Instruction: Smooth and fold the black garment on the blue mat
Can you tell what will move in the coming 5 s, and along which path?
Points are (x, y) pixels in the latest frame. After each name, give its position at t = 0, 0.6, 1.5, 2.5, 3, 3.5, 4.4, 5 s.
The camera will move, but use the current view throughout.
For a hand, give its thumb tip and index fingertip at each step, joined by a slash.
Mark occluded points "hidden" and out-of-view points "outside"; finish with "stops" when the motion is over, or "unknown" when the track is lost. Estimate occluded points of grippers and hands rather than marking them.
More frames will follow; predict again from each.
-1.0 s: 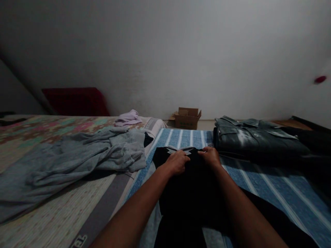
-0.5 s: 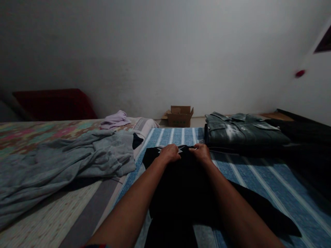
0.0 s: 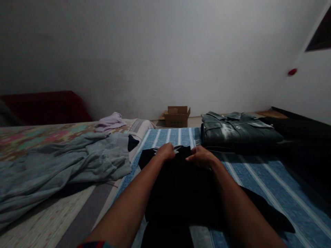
black and gray sweatshirt: (175, 205) (174, 205) (176, 209) (176, 213) (178, 217) outside outside outside
left hand: (173, 157)/(173, 155) (173, 155)/(173, 153) (173, 154)/(174, 155) (161, 167)/(157, 158) (162, 168)/(157, 158) outside/(136, 234) outside outside
right hand: (187, 160)/(192, 159) (188, 159)/(192, 158) (176, 162)/(176, 163) (177, 164)/(175, 163) (179, 162)/(177, 163) (172, 204)/(170, 200) outside outside

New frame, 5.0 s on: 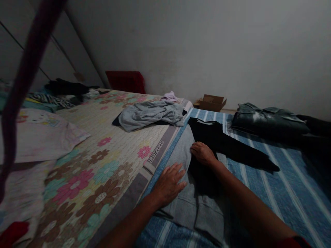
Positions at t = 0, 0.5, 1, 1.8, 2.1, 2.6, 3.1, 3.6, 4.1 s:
left hand: (184, 185)/(186, 173) (185, 155)/(189, 151) (187, 157)/(190, 150) (189, 159)/(190, 152) (191, 170)/(189, 156) (191, 188)/(189, 168) (190, 189)/(189, 169) (183, 205)/(186, 179) (178, 197)/(182, 177)
right hand: (191, 150)/(191, 152) (193, 149)/(192, 153) (191, 148)/(189, 150) (190, 148)/(187, 149) (188, 150)/(186, 148) (185, 155)/(186, 147) (181, 159)/(182, 151) (179, 161)/(181, 151) (175, 166)/(178, 154)

